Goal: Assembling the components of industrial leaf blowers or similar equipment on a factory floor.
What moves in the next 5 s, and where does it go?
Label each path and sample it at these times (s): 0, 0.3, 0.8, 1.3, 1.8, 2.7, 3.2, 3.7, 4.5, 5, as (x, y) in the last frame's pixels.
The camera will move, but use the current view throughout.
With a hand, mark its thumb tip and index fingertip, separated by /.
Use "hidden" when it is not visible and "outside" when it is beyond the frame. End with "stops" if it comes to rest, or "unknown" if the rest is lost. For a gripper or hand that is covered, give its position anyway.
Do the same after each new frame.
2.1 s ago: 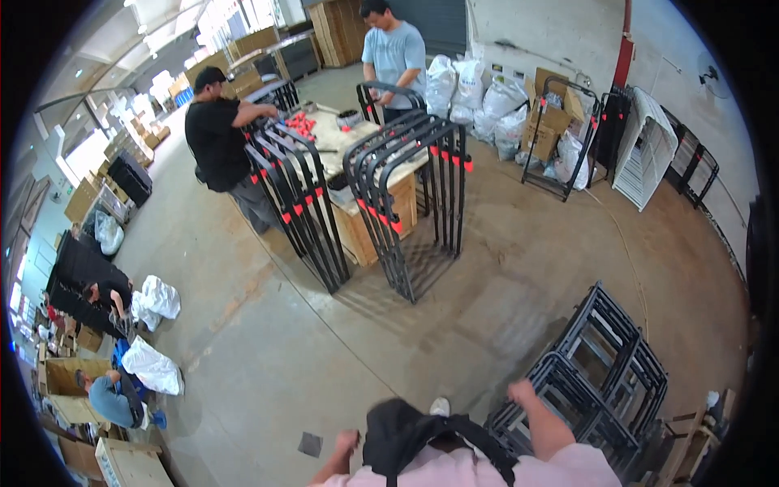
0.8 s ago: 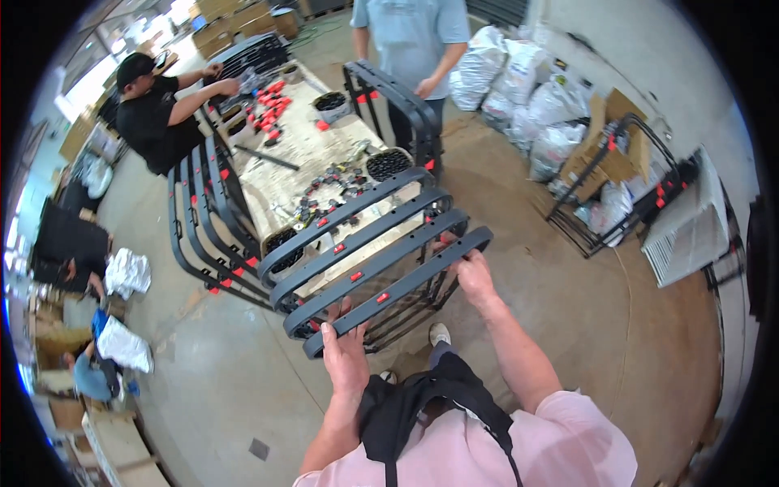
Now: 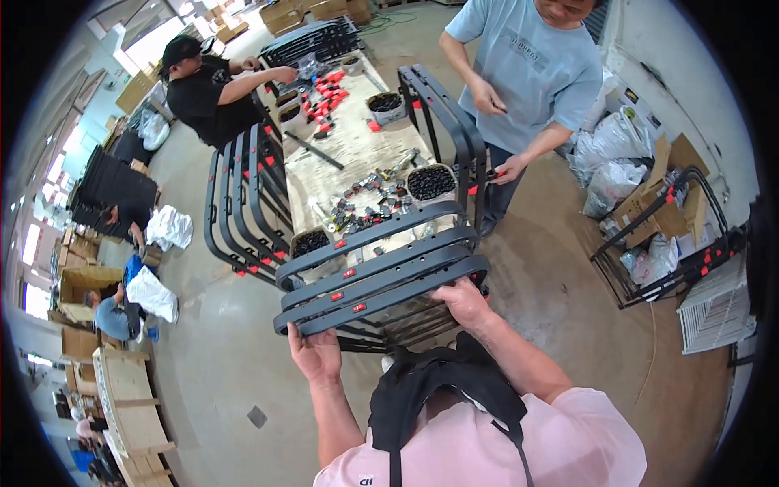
stack of black metal frames with red clips: (381, 280) (384, 275) (368, 259) (494, 261) (502, 269) (381, 268) stops
black metal frame with red clips: (225, 231) (225, 231) (225, 231) (225, 231) (225, 231) (225, 231) (225, 231) (225, 231) (231, 227) (206, 276)
black metal frame with red clips: (240, 224) (240, 224) (240, 224) (240, 224) (240, 224) (240, 224) (240, 224) (240, 224) (245, 220) (215, 245)
left hand: (291, 325)/(301, 303) (305, 313)/(316, 290) (293, 299)/(305, 287) (405, 285)/(420, 281) (436, 321)/(444, 315) (351, 383)/(353, 387) (231, 260)/(213, 263) (238, 224)/(205, 215) (224, 222)/(228, 226) (186, 281)/(191, 285)
right hand: (433, 293)/(427, 276) (463, 281)/(454, 251) (420, 260)/(412, 257) (448, 271)/(440, 260) (462, 274)/(456, 264) (486, 339)/(478, 335) (474, 357)/(475, 353) (472, 388)/(475, 381) (478, 391)/(481, 386) (469, 368)/(473, 363)

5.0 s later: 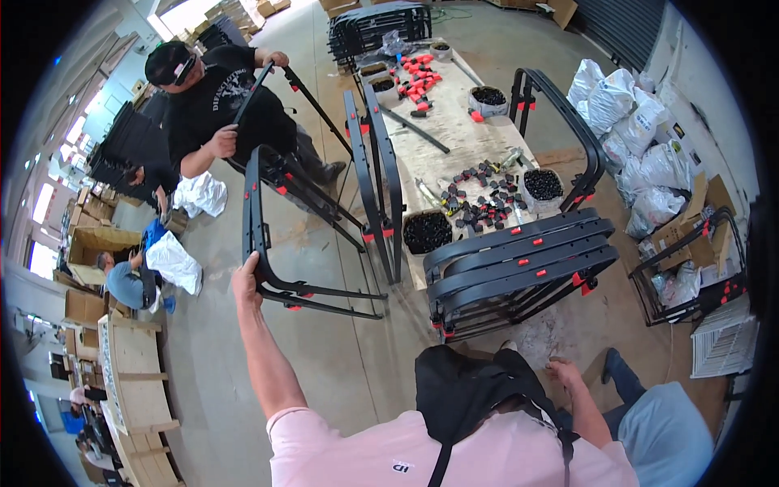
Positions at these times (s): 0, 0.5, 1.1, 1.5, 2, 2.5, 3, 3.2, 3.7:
black metal frame with red clips: (274, 250) (289, 354) (395, 400) (443, 380) (446, 372) (460, 374) (502, 369) (513, 352) (501, 303)
black metal frame with red clips: (292, 213) (301, 312) (397, 363) (437, 338) (448, 325) (450, 335) (487, 342) (500, 324) (488, 265)
left hand: (253, 253)/(257, 259) (284, 361)/(292, 361) (451, 400)/(450, 395) (516, 403)/(512, 392) (410, 360)/(441, 323) (389, 372)/(422, 347) (445, 381)/(473, 366) (463, 358)/(486, 338) (447, 314)/(461, 289)
right hand: (550, 364)/(549, 360) (528, 346)/(524, 337) (488, 414)/(477, 364) (536, 372)/(534, 353) (537, 368)/(533, 348) (542, 357)/(542, 338) (584, 330)/(586, 311) (596, 320)/(600, 301) (590, 303)/(592, 295)

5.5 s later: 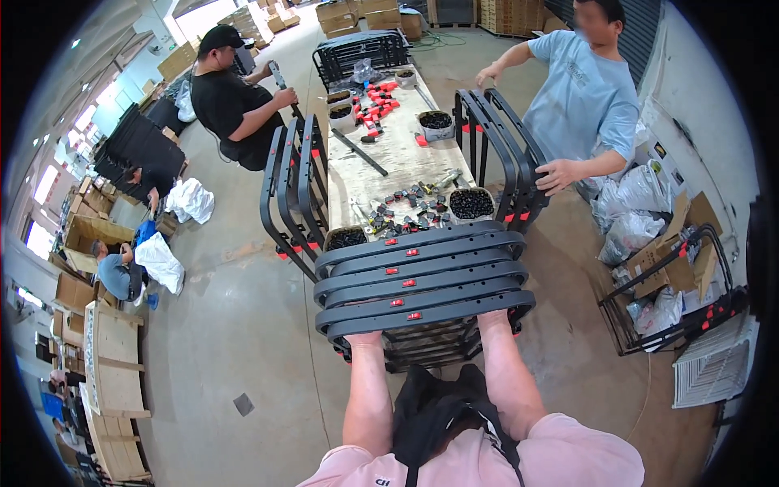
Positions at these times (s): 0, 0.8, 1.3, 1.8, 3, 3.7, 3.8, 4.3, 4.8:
stack of black metal frames with red clips: (420, 268) (435, 326) (513, 355) (641, 407) hidden hidden hidden hidden hidden
black metal frame with red clips: (426, 317) (441, 378) (492, 405) (600, 435) hidden hidden hidden hidden hidden
black metal frame with red clips: (422, 300) (437, 361) (496, 390) (630, 440) hidden hidden hidden hidden hidden
left hand: (332, 300)/(347, 272) (340, 364)/(362, 340) (419, 390)/(426, 366) (607, 366)/(617, 364) unknown

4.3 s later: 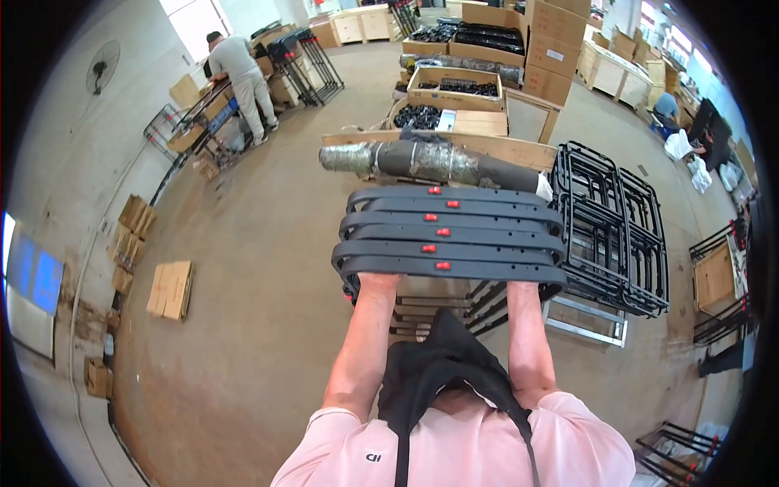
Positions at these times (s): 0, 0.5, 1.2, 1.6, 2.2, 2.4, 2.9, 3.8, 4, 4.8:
stack of black metal frames with red clips: (450, 224) (424, 175) (412, 141) (404, 145) stops
black metal frame with red clips: (450, 269) (426, 228) (433, 198) (407, 174) (416, 225) (427, 241) (396, 264) (411, 37) (426, 69) (429, 96)
black metal frame with red clips: (443, 252) (417, 202) (410, 165) (392, 153) stops
left hand: (357, 228)/(380, 206) (348, 177)/(370, 164) (386, 158)/(401, 161) (336, 177)/(345, 161) (342, 201)/(365, 189) (353, 220)/(364, 218) (293, 163)/(305, 167) (379, 39)/(380, 42) (394, 55)/(394, 58) (424, 67)/(426, 70)
right hand: (544, 229)/(529, 210) (503, 196)/(494, 178) (493, 167)/(485, 156) (410, 248)/(399, 244) (380, 271)/(371, 269) (388, 253)/(381, 251) (380, 258)/(377, 252) (250, 102)/(264, 100) (261, 124)/(272, 129) (356, 97)/(357, 100)

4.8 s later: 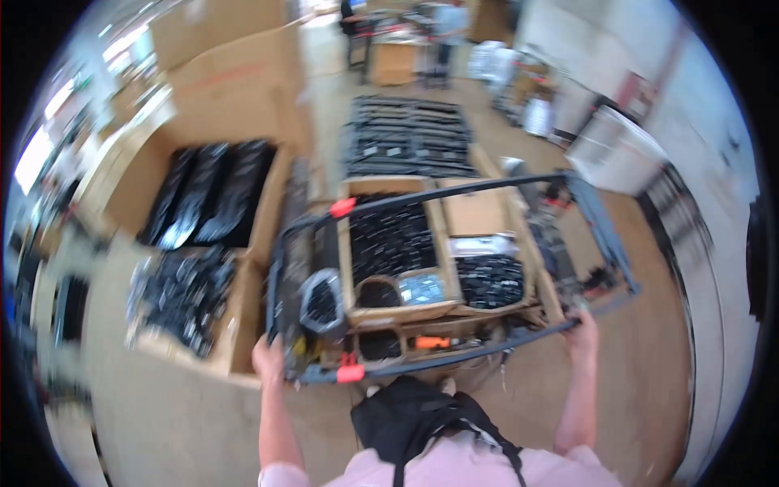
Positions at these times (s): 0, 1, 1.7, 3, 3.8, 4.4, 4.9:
black metal frame with red clips: (444, 278) (402, 296) (440, 294) stops
black pneumatic drill with hose: (517, 337) (506, 338) (522, 342) (602, 311) (603, 316) (612, 306) (563, 195)
left hand: (280, 338)/(277, 338) (254, 342)/(238, 336) (479, 308)/(478, 305) (614, 300)/(610, 306) (618, 305)/(613, 310) (623, 293)/(616, 299) (571, 182)/(568, 190)
right hand: (580, 310)/(576, 313) (512, 351)/(506, 352) (525, 355)/(528, 353) (602, 317)/(603, 318) (594, 330)/(595, 330) (602, 315)/(602, 316) (558, 202)/(560, 213)

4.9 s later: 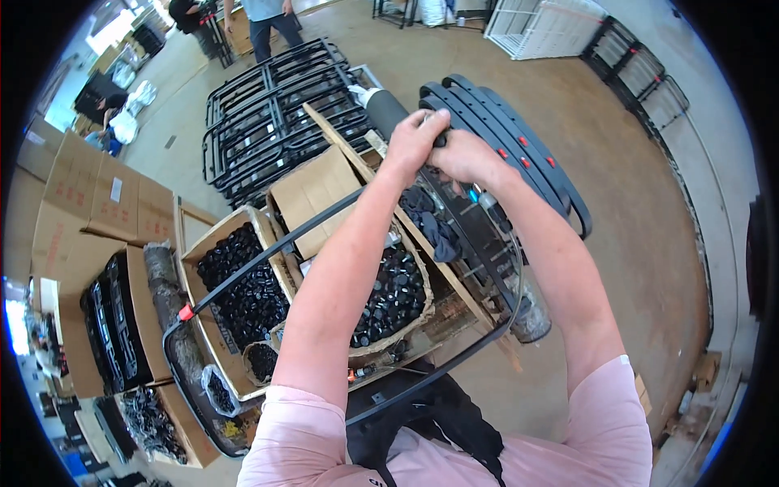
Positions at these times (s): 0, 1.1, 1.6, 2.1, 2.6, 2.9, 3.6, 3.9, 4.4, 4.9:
black pneumatic drill with hose: (441, 140) (424, 127) (410, 127) (429, 117) (276, 318) (245, 368) (228, 349) (222, 344) stops
left hand: (444, 115)/(446, 128) (421, 103)/(426, 114) (393, 127)/(383, 130) (325, 290)/(334, 289) (243, 316)/(280, 310) (234, 356)/(249, 358) (216, 337)/(225, 344) (216, 333)/(223, 342) stops
right hand: (431, 161)/(443, 173) (415, 146)/(429, 155) (413, 147)/(417, 150) (424, 114)/(428, 119) (298, 334)/(275, 299) (266, 390)/(240, 360) (244, 367)/(226, 340) (240, 366)/(224, 337) (238, 362)/(220, 329) (236, 362)/(223, 342)

